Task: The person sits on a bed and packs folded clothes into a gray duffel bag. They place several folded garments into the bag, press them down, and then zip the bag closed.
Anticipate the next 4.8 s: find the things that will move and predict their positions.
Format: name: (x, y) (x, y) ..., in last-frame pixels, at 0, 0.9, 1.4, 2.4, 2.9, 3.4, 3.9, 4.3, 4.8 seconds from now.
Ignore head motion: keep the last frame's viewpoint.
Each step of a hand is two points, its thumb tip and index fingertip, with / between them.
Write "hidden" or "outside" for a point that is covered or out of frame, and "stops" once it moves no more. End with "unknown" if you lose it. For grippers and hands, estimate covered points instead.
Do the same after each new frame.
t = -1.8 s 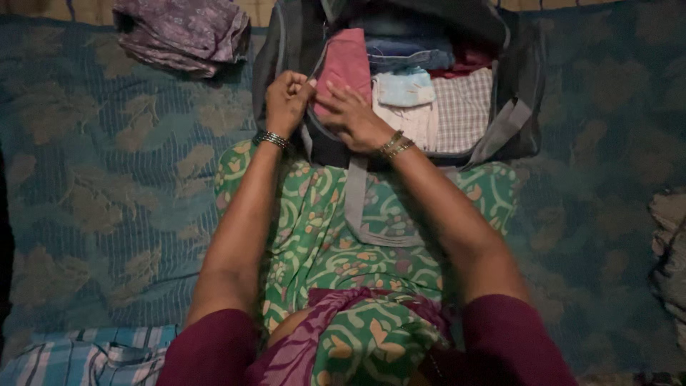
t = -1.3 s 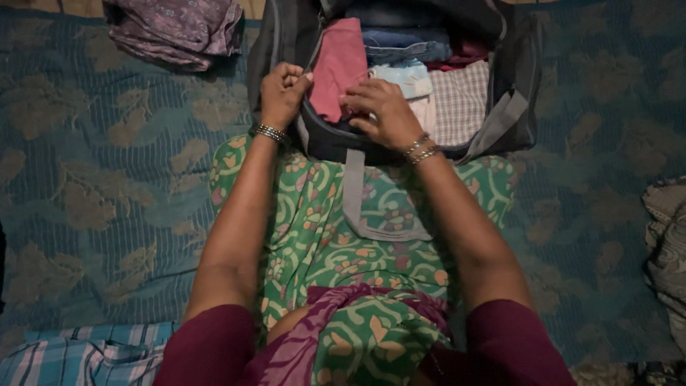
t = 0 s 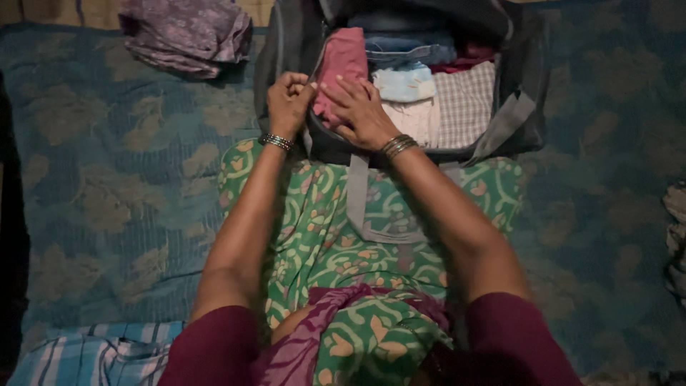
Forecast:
pink folded cloth: (343, 66) (334, 44) (338, 55) (325, 86) (328, 97) (330, 56) (328, 100) (331, 81) (336, 50)
left hand: (313, 84)/(308, 81) (317, 83)/(312, 77) (314, 92)/(309, 86) (313, 92)/(309, 86) (311, 93)/(308, 88) (307, 94)/(304, 89) (319, 94)/(314, 87) (316, 99)/(310, 80) (317, 93)/(305, 88)
right hand: (336, 130)/(331, 113) (299, 86)/(293, 57) (336, 121)/(316, 106) (320, 93)/(325, 56) (318, 68)/(324, 57) (320, 106)/(320, 64) (326, 88)/(330, 46) (316, 72)/(323, 47) (322, 118)/(318, 94)

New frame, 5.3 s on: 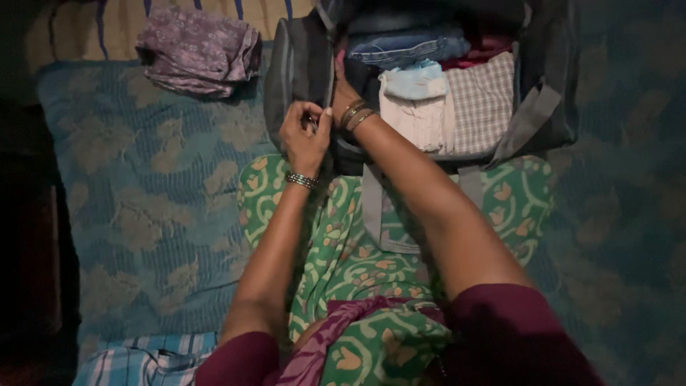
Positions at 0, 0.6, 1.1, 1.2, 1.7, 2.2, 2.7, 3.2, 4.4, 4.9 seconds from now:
pink folded cloth: (340, 59) (350, 70) (363, 55) (359, 46) hidden hidden hidden (344, 55) (341, 65) (341, 65)
small light blue cloth: (414, 83) (414, 83) (414, 83) (414, 83) (414, 83) (414, 83) (414, 83) (414, 83) (406, 82) (369, 57)
left hand: (326, 109)/(317, 114) (336, 119)/(320, 115) (317, 104)/(295, 89) (316, 93)/(282, 70) (277, 78)/(266, 79) (286, 87)/(265, 94) (285, 127)/(285, 134) (300, 127)/(286, 144) (300, 130)/(281, 137) (306, 134)/(272, 127)
right hand: (310, 110)/(299, 78) (337, 134)/(332, 117) (341, 114)/(343, 69) (340, 111)/(330, 70) (319, 83)/(315, 69) (312, 85)/(305, 53) (326, 101)/(322, 63) (312, 71)/(309, 50) (408, 108)/(406, 80) (381, 81)/(383, 66)

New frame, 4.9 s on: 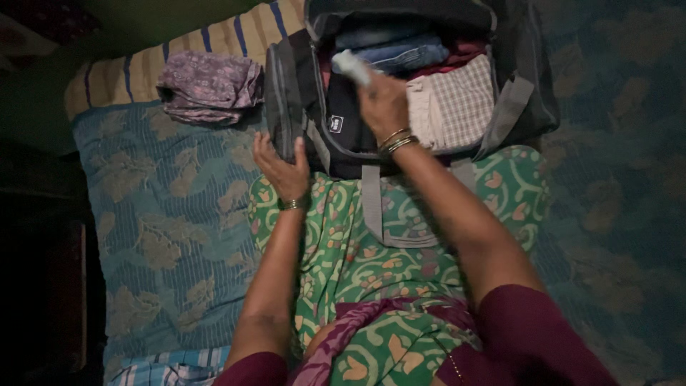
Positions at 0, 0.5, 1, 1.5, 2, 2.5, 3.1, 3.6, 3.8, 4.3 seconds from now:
small light blue cloth: (353, 68) (348, 97) (351, 103) (338, 108) (333, 107) hidden hidden hidden hidden hidden
left hand: (298, 140)/(268, 136) (345, 138)/(318, 126) (327, 132)/(306, 130) (326, 134)/(314, 139) (329, 137)/(318, 136) (330, 132)/(320, 134) (323, 123)/(312, 126) (294, 130)/(285, 134) (293, 132)/(285, 128) (292, 133)/(280, 130)
right hand: (362, 85)/(363, 72) (351, 123)/(352, 110) (356, 130)/(349, 111) (347, 137)/(332, 122) (338, 147)/(333, 142) (309, 142)/(306, 137) (316, 136)/(309, 123) (326, 135)/(310, 114) (316, 131)/(306, 116) (305, 112)/(313, 81)

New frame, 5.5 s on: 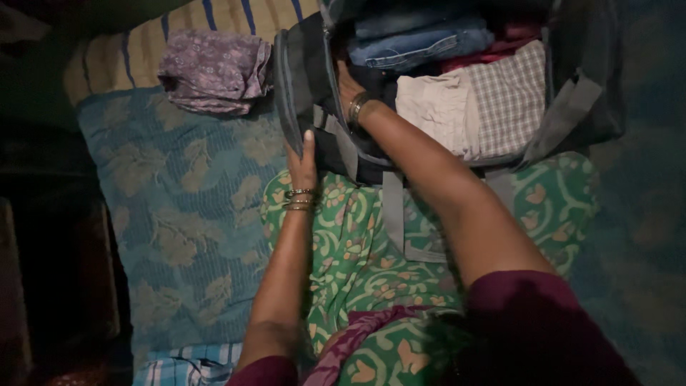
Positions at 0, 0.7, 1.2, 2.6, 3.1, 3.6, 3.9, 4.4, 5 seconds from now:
white folded cloth: (433, 114) (433, 114) (428, 105) (395, 107) (392, 94) (368, 84) (364, 77) (365, 85) (356, 83)
left hand: (308, 135)/(291, 127) (307, 136)/(291, 127) (307, 136)/(285, 131) (355, 128)/(336, 113) (337, 108)/(328, 112) (335, 109)/(325, 116) (338, 111)/(328, 120) (337, 113)/(326, 122) (336, 114)/(324, 125)
right hand: (318, 96)/(305, 76) (372, 141)/(363, 112) (408, 130)/(420, 99) (359, 131)/(370, 116) (377, 98)/(384, 73) (340, 105)/(340, 80) (335, 111)/(336, 100) (357, 142)/(343, 116) (349, 139)/(336, 112)

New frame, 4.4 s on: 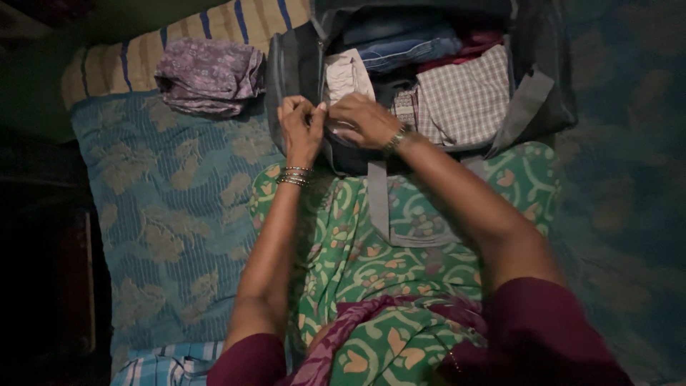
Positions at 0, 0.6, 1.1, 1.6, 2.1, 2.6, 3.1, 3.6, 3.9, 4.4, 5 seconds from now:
white folded cloth: (348, 81) (340, 81) (334, 76) (337, 71) (332, 104) (333, 93) (334, 81) (336, 84) (334, 82) (333, 84) (331, 95)
left hand: (323, 106)/(312, 115) (322, 106)/(311, 117) (322, 109)/(313, 116) (322, 111)/(313, 120) (325, 113)/(316, 122) (328, 116)/(319, 122) (337, 135)/(333, 122) (337, 136)/(326, 112) stops
right hand: (342, 136)/(329, 112) (334, 134)/(322, 109) (313, 101)/(312, 72) (319, 111)/(331, 71) (330, 120)/(329, 70) (330, 110)/(325, 71) (345, 140)/(339, 95) (338, 133)/(335, 95) (338, 136)/(334, 98) (347, 123)/(339, 91) (337, 109)/(328, 65)

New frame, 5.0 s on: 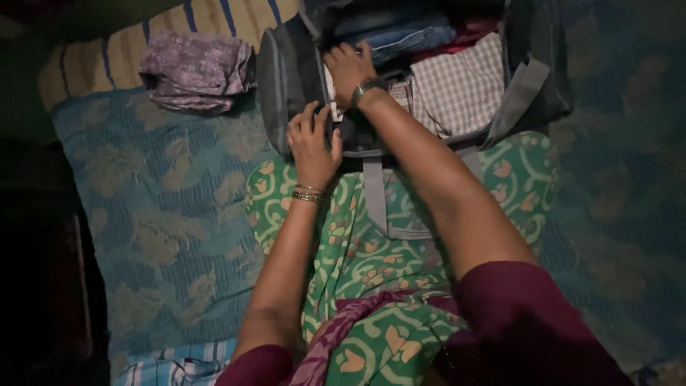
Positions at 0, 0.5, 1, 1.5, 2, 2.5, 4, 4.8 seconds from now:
gray and white checked garment: (459, 86) (459, 86) (459, 86) (454, 81) (457, 75) (453, 76) (474, 54) (471, 55)
right hand: (337, 102)/(326, 57) (360, 50)/(366, 23) (361, 53)/(376, 31) (433, 107)/(488, 72) (467, 77)/(512, 46) (421, 107)/(467, 60) (493, 53)/(511, 47) (475, 83)/(511, 41)

